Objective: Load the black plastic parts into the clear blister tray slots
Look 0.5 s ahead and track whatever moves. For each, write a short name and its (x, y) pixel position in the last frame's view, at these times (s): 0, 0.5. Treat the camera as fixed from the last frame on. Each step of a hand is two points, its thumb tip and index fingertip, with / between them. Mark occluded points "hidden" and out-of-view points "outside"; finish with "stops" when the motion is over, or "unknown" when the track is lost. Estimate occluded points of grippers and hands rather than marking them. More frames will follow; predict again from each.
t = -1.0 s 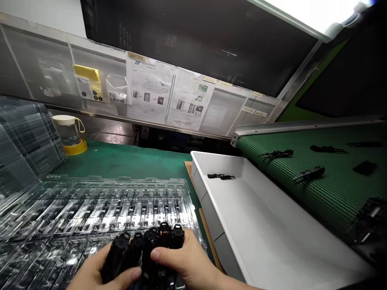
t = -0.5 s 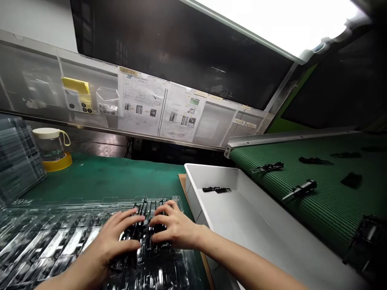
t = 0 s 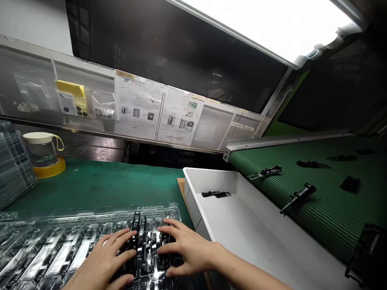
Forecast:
left hand: (132, 273)/(137, 257) (124, 270)/(128, 239)

